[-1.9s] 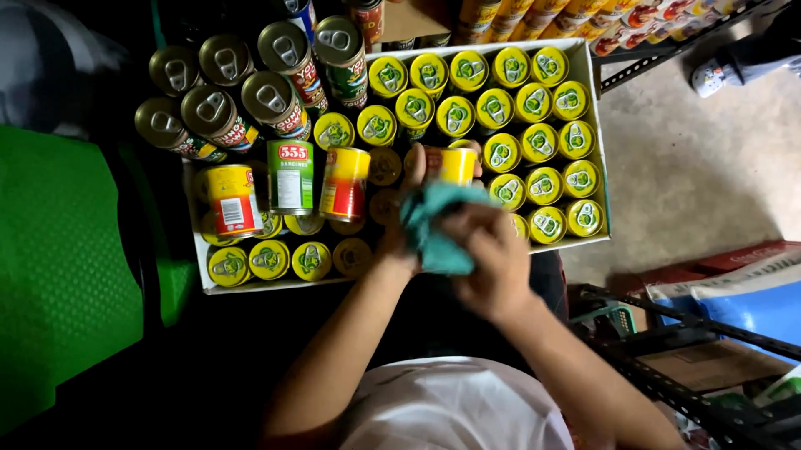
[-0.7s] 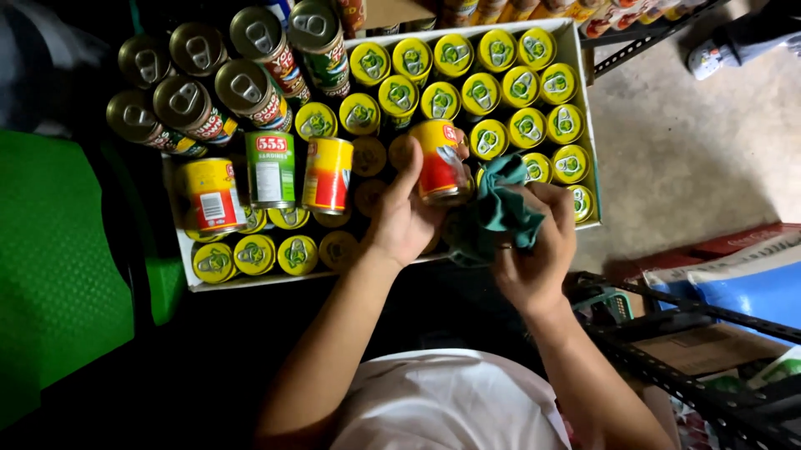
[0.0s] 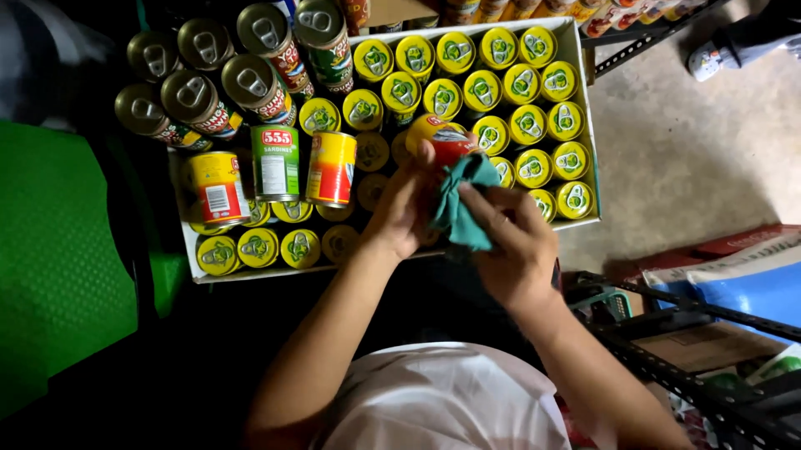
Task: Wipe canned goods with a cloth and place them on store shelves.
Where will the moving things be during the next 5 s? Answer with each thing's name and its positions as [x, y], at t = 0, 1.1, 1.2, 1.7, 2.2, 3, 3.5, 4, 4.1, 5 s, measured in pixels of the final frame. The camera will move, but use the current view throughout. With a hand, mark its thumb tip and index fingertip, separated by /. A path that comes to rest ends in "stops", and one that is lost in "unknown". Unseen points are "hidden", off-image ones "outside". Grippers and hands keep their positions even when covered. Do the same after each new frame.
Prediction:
teal cloth: [463, 202] [540, 194] [548, 191] [475, 161] [473, 174] [459, 166] [467, 166] [460, 168] [463, 157] [518, 176]
yellow and red 555 sardine can: [441, 146] [433, 152] [448, 171] hidden hidden [445, 144] stops
left hand: [431, 142]/[462, 147] [467, 179]/[443, 117] [470, 183]/[461, 135] [454, 179]/[460, 141] [451, 175]/[465, 151] [440, 169]/[455, 111] [438, 164]/[453, 113] [440, 167]/[451, 115] [434, 167]/[452, 115] [439, 151]/[426, 95]
right hand: [479, 222]/[461, 190] [559, 187]/[557, 179] [559, 181]/[561, 174] [506, 203]/[470, 157] [504, 208]/[466, 175] [483, 219]/[459, 161] [476, 212]/[462, 158] [475, 217]/[453, 158] [478, 206]/[456, 148] [515, 161]/[540, 121]

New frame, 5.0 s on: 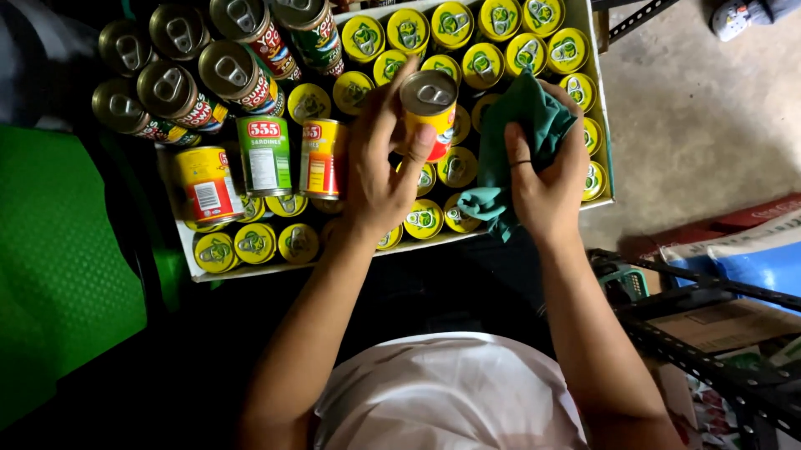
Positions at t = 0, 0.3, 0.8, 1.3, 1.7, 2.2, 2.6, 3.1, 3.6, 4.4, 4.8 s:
teal cloth: [516, 150] [500, 154] [483, 153] [504, 126] [507, 118] [513, 118] [513, 118] [505, 118] [490, 132] [492, 112] [458, 122]
yellow and red 555 sardine can: [428, 115] [421, 128] [431, 122] outside outside outside outside outside hidden hidden hidden
yellow and red 555 sardine can: [323, 159] [323, 159] [323, 159] [323, 159] [323, 159] [323, 159] [323, 159] [323, 159] [323, 159] [378, 157] [378, 145]
left hand: [426, 126]/[412, 66] [397, 121]/[420, 80] [461, 153]/[418, 76] outside outside outside outside outside [427, 124]/[432, 33] [378, 165]/[358, 102] [360, 133]/[372, 110]
right hand: [512, 135]/[538, 89] [498, 136]/[515, 98] [484, 121]/[501, 103] [531, 104]/[558, 70] [531, 103]/[552, 72] [522, 110]/[548, 77] [523, 108]/[549, 76] [523, 103]/[549, 68] [506, 99]/[523, 82] [484, 104]/[500, 95] [451, 123]/[457, 125]

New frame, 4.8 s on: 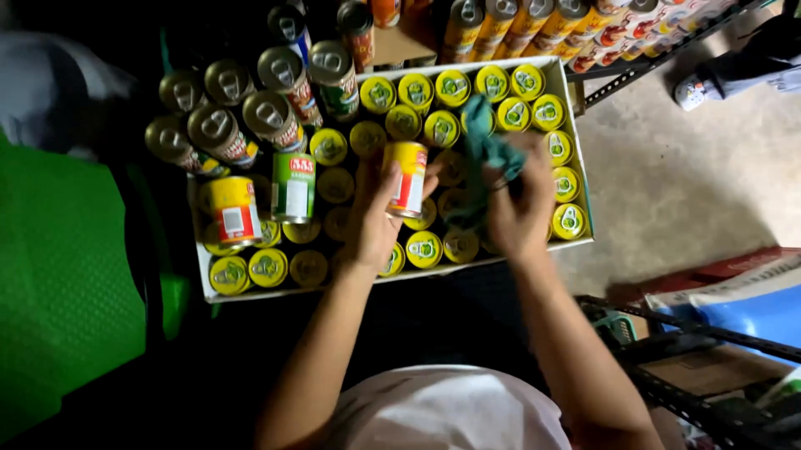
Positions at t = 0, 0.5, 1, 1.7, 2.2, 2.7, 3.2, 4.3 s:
teal cloth: [486, 160] [414, 139] [392, 157] [397, 200] [431, 182] [451, 166] [446, 173] [453, 202]
yellow and red 555 sardine can: [404, 179] [396, 188] [380, 184] [404, 168] [410, 186] [408, 186] [403, 185] [403, 164]
left hand: [394, 168]/[402, 147] [375, 173]/[398, 168] [366, 153]/[391, 149] [373, 154]/[409, 144] [393, 174]/[404, 155] [390, 159]/[411, 154] [379, 142]/[423, 134] [404, 158]/[411, 135]
right hand: [480, 161]/[484, 162] [418, 172]/[425, 168] [406, 194]/[413, 192] [411, 227]/[407, 212] [440, 210]/[449, 211] [441, 206]/[456, 216] [434, 206]/[438, 203] [455, 215]/[448, 203]

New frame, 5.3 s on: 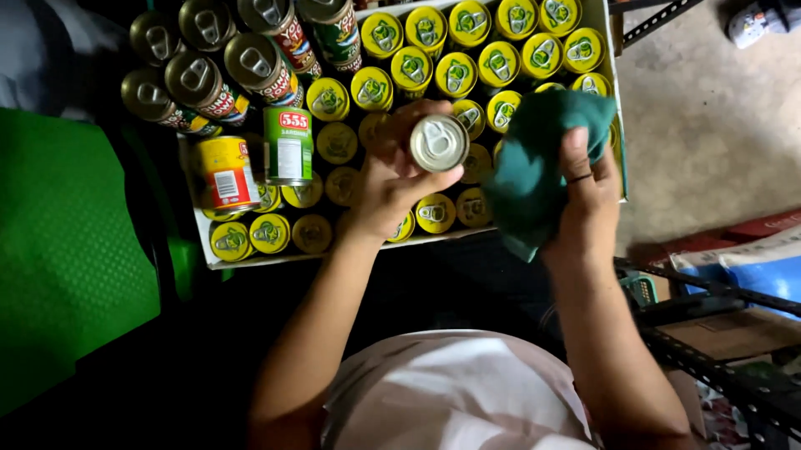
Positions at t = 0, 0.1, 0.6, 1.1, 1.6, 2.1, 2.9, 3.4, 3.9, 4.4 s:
teal cloth: [541, 162] [549, 157] [472, 171] [457, 182] [487, 166] [525, 149] [518, 143] [548, 146] [558, 107] [553, 105]
yellow and red 555 sardine can: [437, 144] [444, 148] [450, 147] [446, 148] [452, 157] [428, 119] [451, 115] [489, 75] outside outside
left hand: [465, 177]/[444, 110] [470, 178]/[453, 112] [463, 184]/[458, 119] [458, 177]/[455, 123] [466, 180]/[473, 123] [429, 137]/[422, 93] [478, 153]/[436, 99] [519, 120]/[476, 56] outside outside
right hand: [566, 133]/[565, 129] [523, 145]/[554, 141] [479, 208]/[480, 189] [466, 221]/[463, 191] [486, 204]/[492, 184] [517, 112]/[521, 115] [480, 129]/[510, 89] [526, 99]/[549, 111] [571, 58]/[574, 64] [567, 66]/[568, 65]

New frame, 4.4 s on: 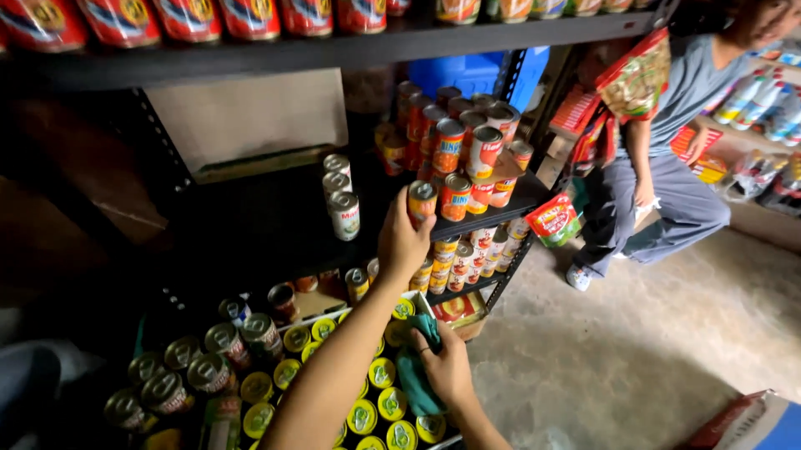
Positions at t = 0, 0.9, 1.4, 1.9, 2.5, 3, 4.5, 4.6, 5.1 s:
teal cloth: [419, 365] [415, 367] [414, 369] [409, 370] [410, 365] [410, 362] outside [306, 420] [321, 442]
yellow and red 555 sardine can: [422, 202] [404, 169] [396, 170] hidden hidden hidden hidden hidden hidden
green 555 sardine can: [222, 424] [222, 424] [222, 424] [222, 424] outside outside [316, 432] [333, 441] [326, 426]
left hand: [430, 221]/[409, 190] [413, 186]/[390, 174] [409, 192]/[373, 174] [358, 378]/[333, 324] outside outside [287, 410]/[319, 409] [307, 427]/[330, 417] [300, 434]/[317, 419]
right hand: [416, 340]/[419, 337] [414, 341]/[417, 342] [411, 340]/[417, 345] [401, 342]/[409, 344] [403, 338]/[410, 337] [404, 334]/[409, 335] outside [319, 447]/[297, 427] outside

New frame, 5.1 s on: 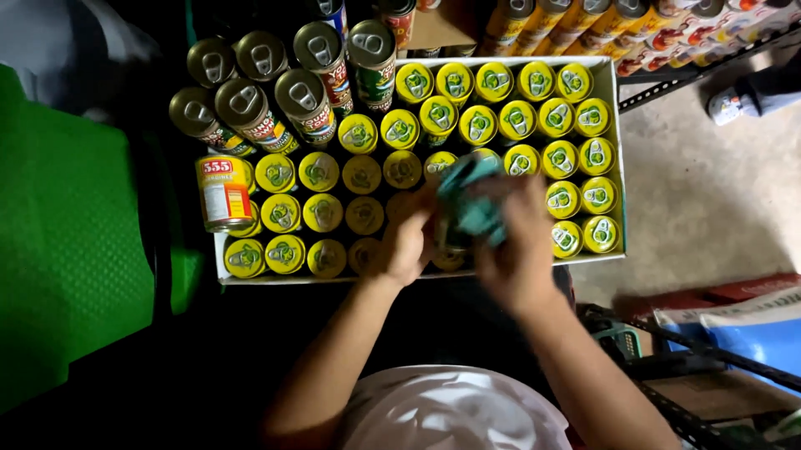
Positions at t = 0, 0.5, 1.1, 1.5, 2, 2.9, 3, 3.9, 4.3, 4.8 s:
teal cloth: [472, 205] [448, 242] [447, 254] [444, 253] [449, 256] [454, 258] [457, 247] [475, 233] [494, 217] [483, 221]
green 555 sardine can: [468, 188] [448, 201] [436, 197] [432, 194] [435, 198] [427, 191] [429, 183] [445, 172] [440, 176] [437, 172]
left hand: [443, 186]/[458, 176] [423, 166]/[463, 155] [419, 163]/[456, 141] [414, 154]/[452, 162] [412, 161]/[439, 170] [383, 159]/[456, 164] [400, 165]/[456, 161] [455, 174]/[443, 197] [455, 181]/[442, 204] [448, 187]/[449, 191]
right hand: [473, 231]/[475, 218] [450, 266]/[454, 252] [443, 279]/[438, 272] [433, 278]/[439, 270] [435, 277]/[443, 278] [441, 287]/[445, 256] [451, 277]/[467, 248] [476, 251]/[469, 216] [474, 224]/[487, 199] [481, 236]/[475, 207]

